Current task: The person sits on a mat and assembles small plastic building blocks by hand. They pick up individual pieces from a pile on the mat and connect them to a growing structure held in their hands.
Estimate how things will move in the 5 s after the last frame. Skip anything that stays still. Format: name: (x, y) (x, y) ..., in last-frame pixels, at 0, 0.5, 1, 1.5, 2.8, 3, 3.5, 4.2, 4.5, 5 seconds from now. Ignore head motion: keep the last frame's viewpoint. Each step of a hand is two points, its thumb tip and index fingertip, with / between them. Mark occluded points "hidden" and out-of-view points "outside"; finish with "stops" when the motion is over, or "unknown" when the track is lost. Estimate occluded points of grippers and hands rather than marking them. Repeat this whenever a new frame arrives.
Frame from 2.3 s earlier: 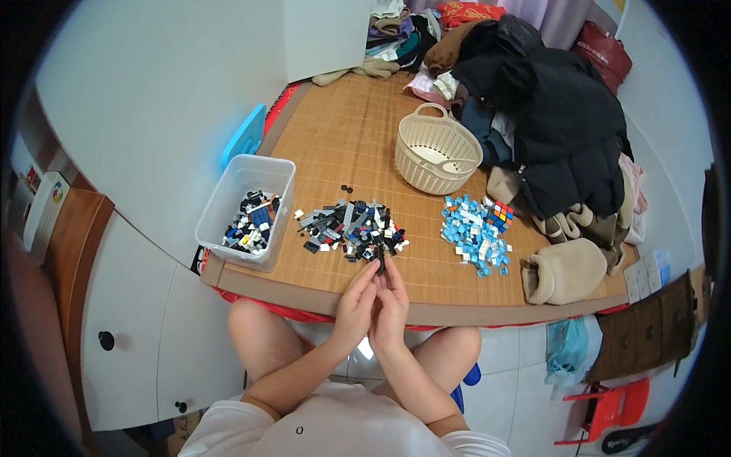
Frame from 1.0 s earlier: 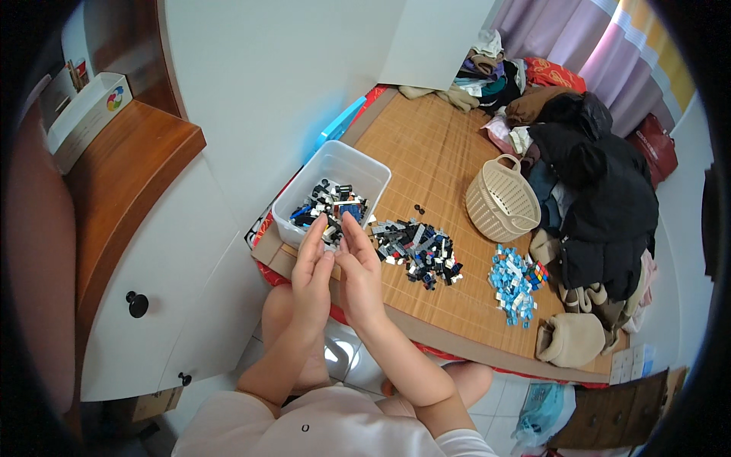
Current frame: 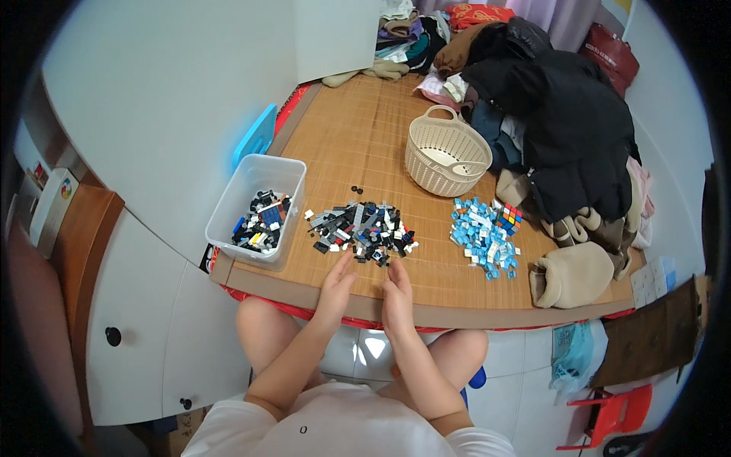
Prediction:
handful of black building blocks: hidden (374, 259) (375, 260) (378, 263) (293, 236) (274, 232) hidden hidden hidden hidden
left hand: (354, 274)/(349, 253) (364, 271)/(363, 254) (367, 272)/(367, 256) (371, 274)/(375, 261) (290, 265)/(287, 236) (271, 261)/(270, 232) (255, 259)/(247, 230) (324, 269)/(321, 245) (326, 263)/(320, 244) (363, 270)/(364, 255)
right hand: (384, 281)/(395, 260) (377, 278)/(388, 257) (370, 280)/(381, 260) (374, 281)/(385, 260) (302, 268)/(307, 231) (284, 262)/(287, 225) (266, 257)/(268, 222) (369, 281)/(379, 257) (383, 278)/(393, 255) (378, 276)/(388, 252)

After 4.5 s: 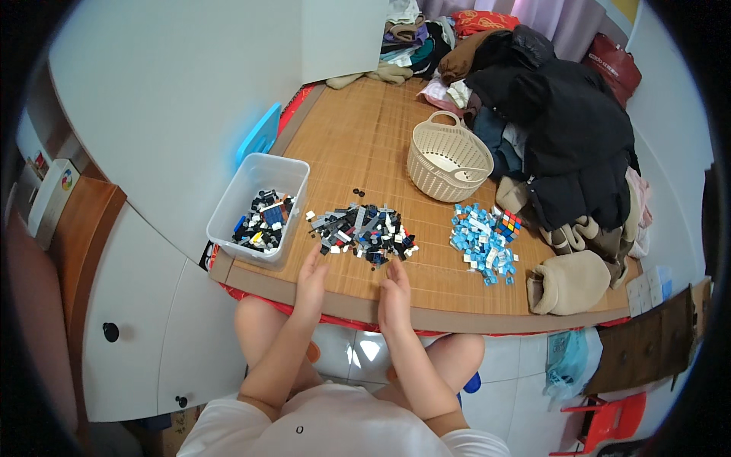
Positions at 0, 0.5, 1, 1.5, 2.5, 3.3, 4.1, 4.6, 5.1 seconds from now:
handful of dark building blocks: hidden (375, 261) (379, 262) (378, 267) (374, 263) (275, 234) hidden hidden hidden
left hand: (326, 264)/(321, 245) (363, 272)/(364, 258) (374, 275)/(375, 261) (373, 277)/(374, 265) (366, 279)/(370, 260) (266, 254)/(270, 230) (272, 258)/(274, 230) (345, 272)/(347, 253) (354, 264)/(354, 251)
right hand: (382, 281)/(393, 259) (378, 279)/(388, 255) (374, 279)/(384, 257) (376, 281)/(384, 261) (372, 281)/(382, 257) (276, 251)/(282, 219) (287, 242)/(289, 218) (362, 273)/(373, 250) (375, 279)/(386, 259)

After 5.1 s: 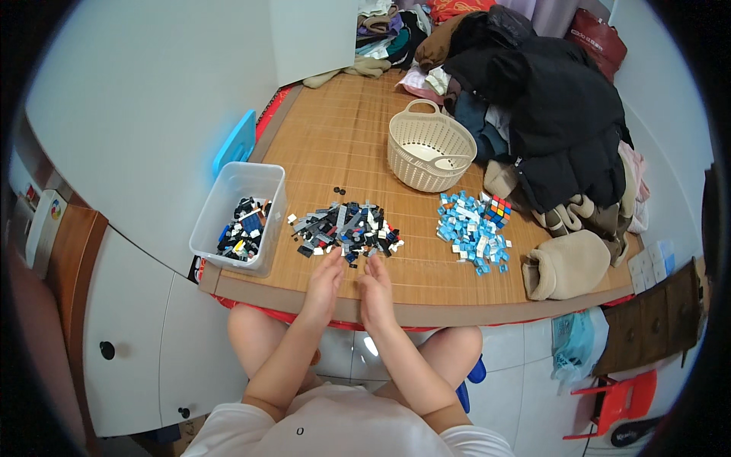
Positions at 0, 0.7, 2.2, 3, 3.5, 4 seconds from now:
handful of black and blue building blocks: (353, 258) (357, 262) (355, 262) (266, 239) hidden hidden
left hand: (338, 265)/(339, 250) (350, 267)/(353, 256) (344, 271)/(351, 256) (260, 269)/(263, 243) unknown
right hand: (360, 277)/(372, 256) (353, 275)/(362, 252) (353, 277)/(361, 253) (268, 263)/(274, 231) (242, 262)/(244, 227) (288, 268)/(291, 237)

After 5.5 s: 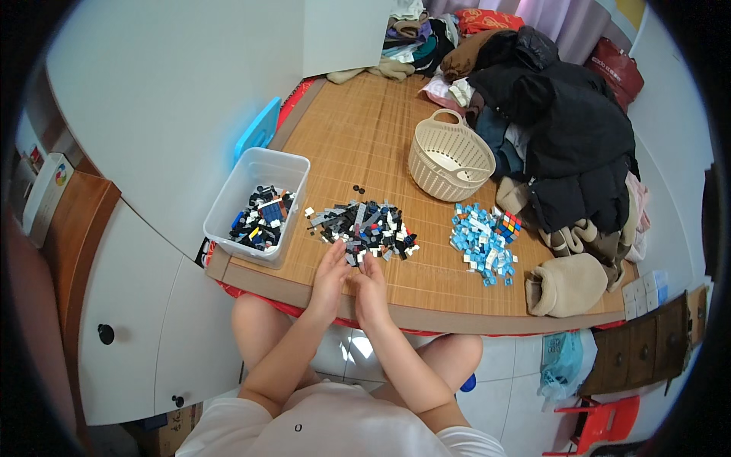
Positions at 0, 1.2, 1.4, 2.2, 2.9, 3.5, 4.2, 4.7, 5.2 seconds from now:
handful of white and dark building blocks: (353, 258) (355, 262) (353, 263) (356, 265) (295, 238) hidden hidden hidden hidden
left hand: (346, 265)/(340, 241) (350, 270)/(346, 245) (348, 272)/(343, 249) (351, 276)/(349, 255) (284, 258)/(283, 230) (237, 248)/(236, 221) (330, 262)/(330, 243) (345, 257)/(346, 238) (351, 273)/(356, 251)
right hand: (354, 275)/(366, 253) (352, 276)/(359, 255) (351, 279)/(357, 257) (355, 284)/(367, 258) (301, 269)/(314, 227) unknown

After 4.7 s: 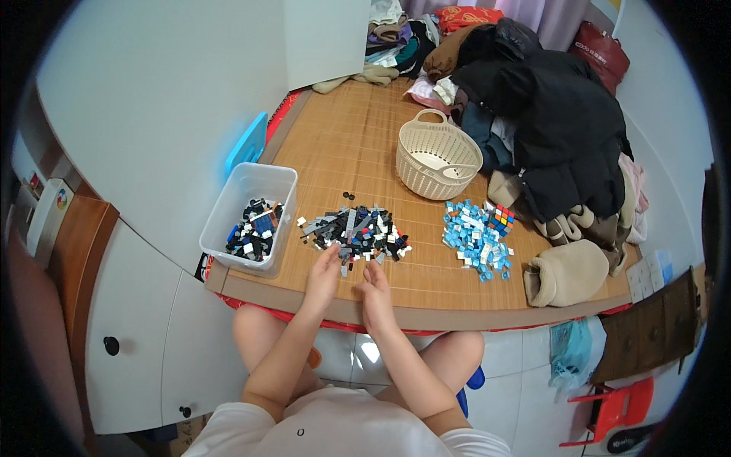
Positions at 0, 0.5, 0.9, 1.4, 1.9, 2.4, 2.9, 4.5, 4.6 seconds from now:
handful of grey, red and black building blocks: (346, 265) (356, 272) (355, 277) (359, 279) (359, 279) (365, 280) (352, 269) hidden hidden
left hand: (339, 263)/(339, 244) (346, 278)/(350, 256) (352, 286)/(352, 265) (353, 286)/(354, 268) (351, 280)/(354, 267) (357, 285)/(359, 271) (341, 281)/(346, 263) (310, 268)/(313, 247) (312, 269)/(315, 248)
right hand: (359, 285)/(371, 262) (360, 289)/(372, 264) (356, 290)/(364, 265) (357, 291)/(367, 267) (357, 289)/(366, 266) (363, 291)/(370, 269) (355, 289)/(361, 259) (354, 306)/(362, 280) (356, 308)/(364, 282)

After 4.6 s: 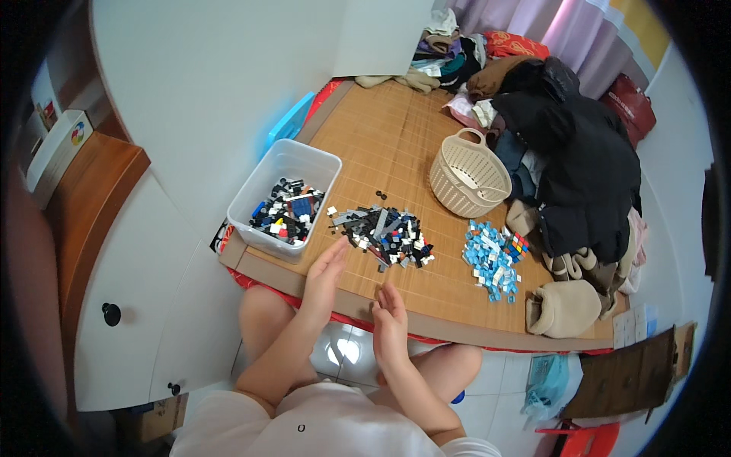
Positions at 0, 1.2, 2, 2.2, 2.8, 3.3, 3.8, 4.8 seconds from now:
handful of grey building blocks: hidden (376, 267) (376, 269) (376, 271) (376, 259) (319, 224) hidden hidden
left hand: (341, 261)/(345, 241) (371, 274)/(377, 257) (372, 277)/(375, 258) (372, 279)/(375, 261) (370, 273)/(371, 250) (315, 245)/(313, 215) (264, 228)/(260, 199) (345, 255)/(338, 235)
right hand: (375, 307)/(385, 283) (372, 285)/(382, 261) (370, 286)/(379, 265) (372, 287)/(381, 266) (372, 288)/(383, 258) (322, 256)/(331, 222) (281, 243)/(289, 205) (411, 284)/(425, 264)

